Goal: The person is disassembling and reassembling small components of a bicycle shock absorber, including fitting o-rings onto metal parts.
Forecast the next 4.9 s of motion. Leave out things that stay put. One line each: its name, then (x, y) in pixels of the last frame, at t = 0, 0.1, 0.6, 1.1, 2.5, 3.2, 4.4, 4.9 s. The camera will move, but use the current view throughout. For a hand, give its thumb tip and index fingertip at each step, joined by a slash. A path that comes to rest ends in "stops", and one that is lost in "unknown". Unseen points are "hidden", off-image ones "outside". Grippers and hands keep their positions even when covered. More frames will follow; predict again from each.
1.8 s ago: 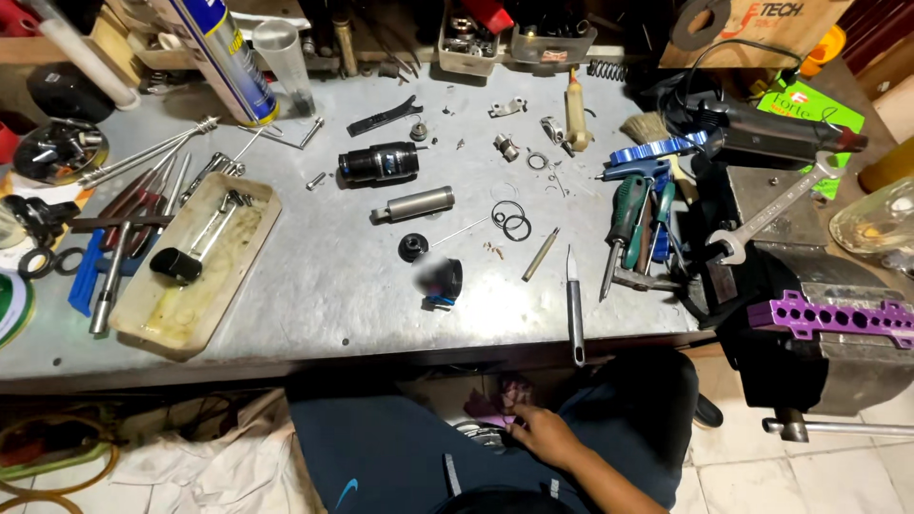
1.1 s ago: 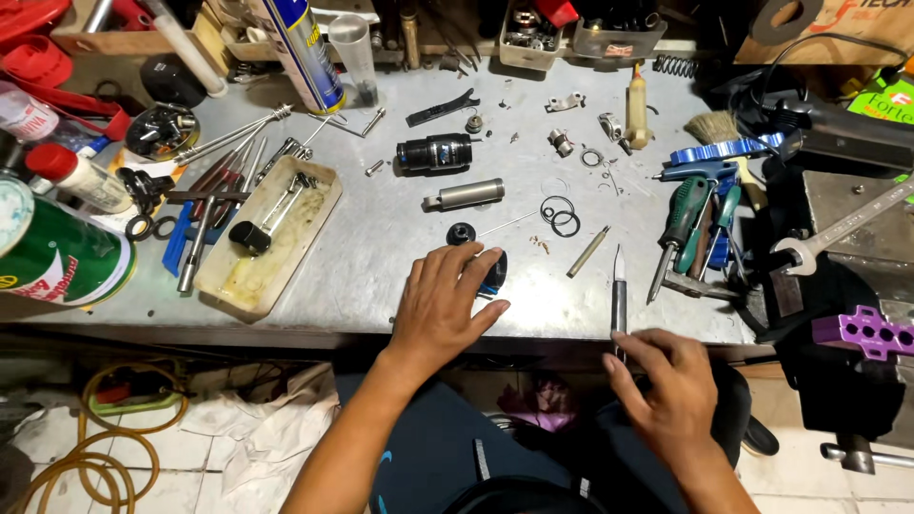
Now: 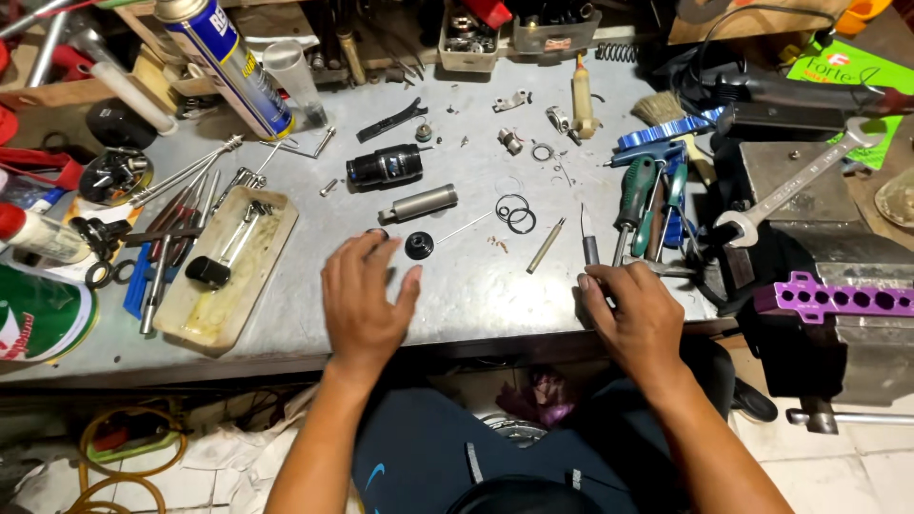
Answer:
slim brass-coloured tube: (546, 246) (546, 246) (545, 244) (481, 281) stops
craft knife with grey handle: (590, 254) (590, 253) (590, 252) (590, 249) (587, 239) (590, 231) stops
left hand: (424, 270)/(401, 243) (466, 279)/(452, 261) (537, 273)/(521, 268) (465, 292)/(457, 277) (467, 290)/(461, 283) (467, 289)/(456, 288) (463, 285)/(456, 277) (462, 285)/(456, 280)
right hand: (587, 278)/(587, 274) (589, 277)/(589, 273) (590, 275)/(590, 273) (574, 274)/(574, 265) (521, 283)/(520, 277) (523, 275)/(525, 269) (531, 268)/(526, 258) (524, 274)/(526, 268)

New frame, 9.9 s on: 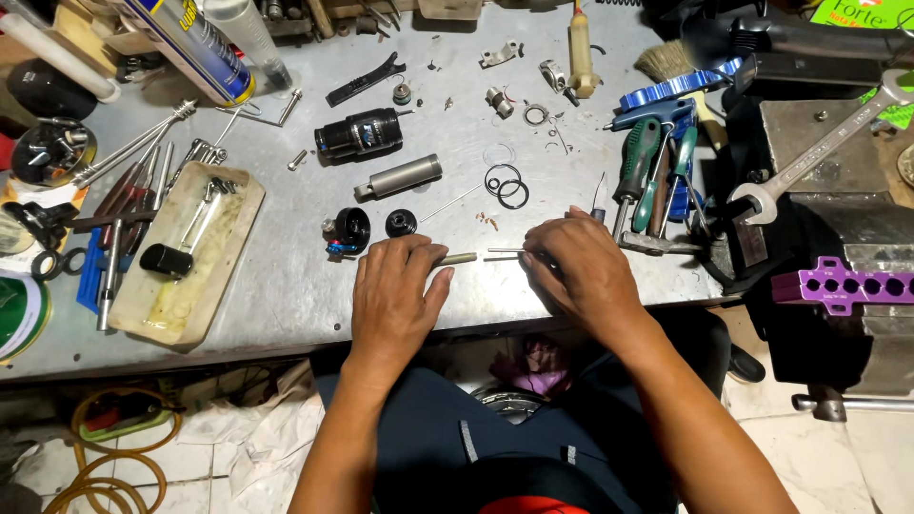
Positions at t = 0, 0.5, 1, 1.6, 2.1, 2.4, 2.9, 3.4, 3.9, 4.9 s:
left hand: (448, 270)/(442, 253) (493, 265)/(490, 246) (499, 263)/(490, 261) (496, 261)/(491, 258) (505, 265)/(500, 264) (494, 267)/(490, 260) (437, 150)/(435, 142) (425, 97)/(421, 95) (427, 89)/(431, 74) (492, 250)/(489, 243)
right hand: (525, 254)/(526, 248) (524, 263)/(525, 255) (525, 263)/(529, 245) (525, 261)/(531, 253) (519, 265)/(522, 258) (527, 259)/(529, 252) (537, 248)/(540, 241) (540, 248)/(541, 239) (542, 247)/(546, 241) (535, 248)/(538, 238)

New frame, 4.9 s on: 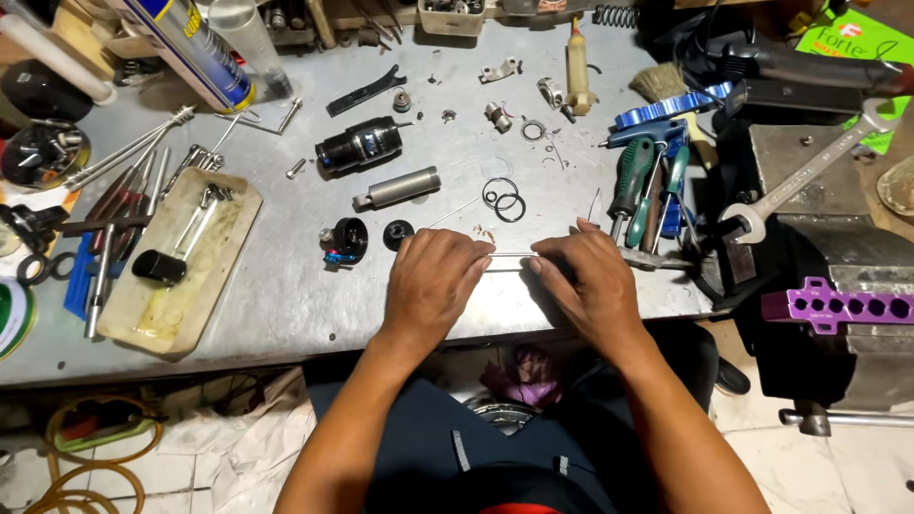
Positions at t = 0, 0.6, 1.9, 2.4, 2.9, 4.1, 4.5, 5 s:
thin steel rod: (511, 254) (512, 274) (519, 391) (518, 386) (516, 385) (498, 284) (496, 290) (497, 292)
small looped wire pick: (553, 151) (553, 151) (553, 151) (553, 151) (553, 151) (553, 151) (553, 151) (553, 176)
left hand: (491, 261)/(488, 254) (502, 269)/(503, 264) (515, 394)/(519, 390) (511, 385)/(514, 386) (509, 387)/(514, 379) (488, 287)/(489, 281) (485, 296)/(488, 288) (488, 301)/(486, 294)
right hand: (533, 260)/(536, 250) (517, 285)/(522, 274) (527, 395)/(523, 387) (528, 391)/(525, 386) (526, 389)/(524, 386) (566, 200)/(574, 197) (565, 153)/(579, 153) (551, 155)/(585, 148)

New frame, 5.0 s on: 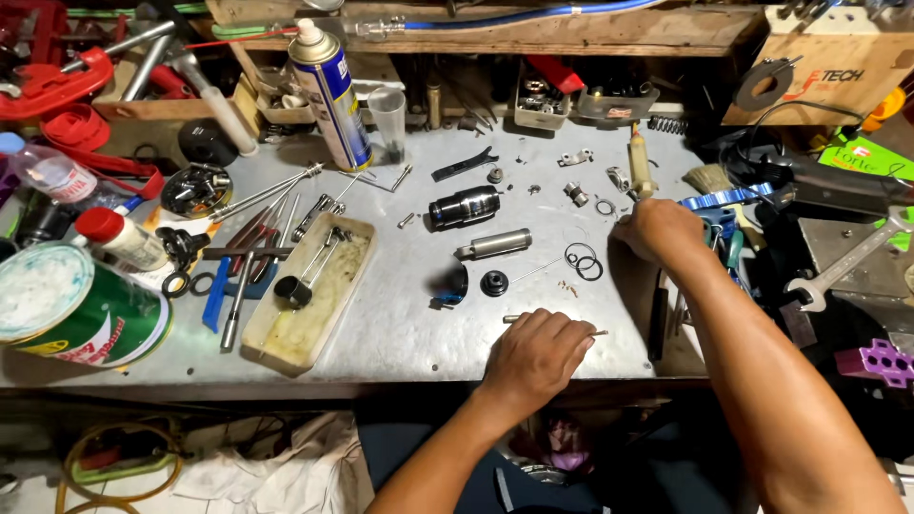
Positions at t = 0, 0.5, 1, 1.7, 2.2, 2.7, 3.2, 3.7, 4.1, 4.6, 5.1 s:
thin steel rod: (597, 333) (593, 331) (576, 321) (606, 400) (601, 428) (584, 422) (597, 428) (599, 433) (600, 436) (604, 441) (599, 445)
small looped wire pick: (625, 244) (630, 266) (636, 292) (649, 422) (609, 435) (602, 439) (609, 431) hidden hidden hidden hidden
left hand: (589, 340)/(586, 334) (581, 333)/(577, 333) (562, 335)/(572, 324) (603, 411)/(611, 412) (599, 436)/(598, 431) (585, 429)/(586, 427) (588, 428)/(601, 421) (593, 433)/(606, 424) (594, 437)/(607, 427) (601, 441)/(609, 436) (598, 442)/(601, 438)
right hand: (619, 228)/(645, 224) (628, 226)/(646, 218) (642, 298)/(639, 282) (621, 421)/(623, 412) (618, 450)/(606, 440) (618, 452)/(608, 444) (624, 449)/(612, 432) (624, 452)/(615, 435) (632, 452)/(620, 431) (647, 442)/(627, 437) (641, 453)/(625, 446)

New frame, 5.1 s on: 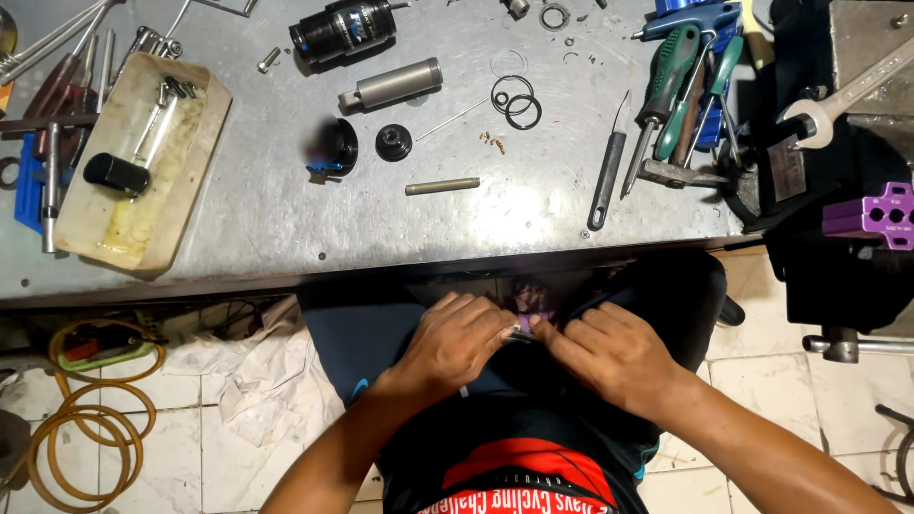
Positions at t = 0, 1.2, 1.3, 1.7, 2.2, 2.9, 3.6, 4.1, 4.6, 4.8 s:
left hand: (512, 328)/(518, 322) (505, 324)/(513, 321) (508, 326)/(515, 320) (515, 326)/(519, 323) (515, 325)/(520, 325) (519, 334)/(524, 334) (515, 336)/(510, 340) (516, 335)/(520, 330) stops
right hand: (554, 340)/(542, 331) (547, 344)/(538, 328) (548, 344)/(538, 327) (548, 342)/(538, 329) (550, 341)/(540, 331) (553, 346)/(537, 331) (548, 351)/(537, 350) (550, 347)/(537, 335) stops

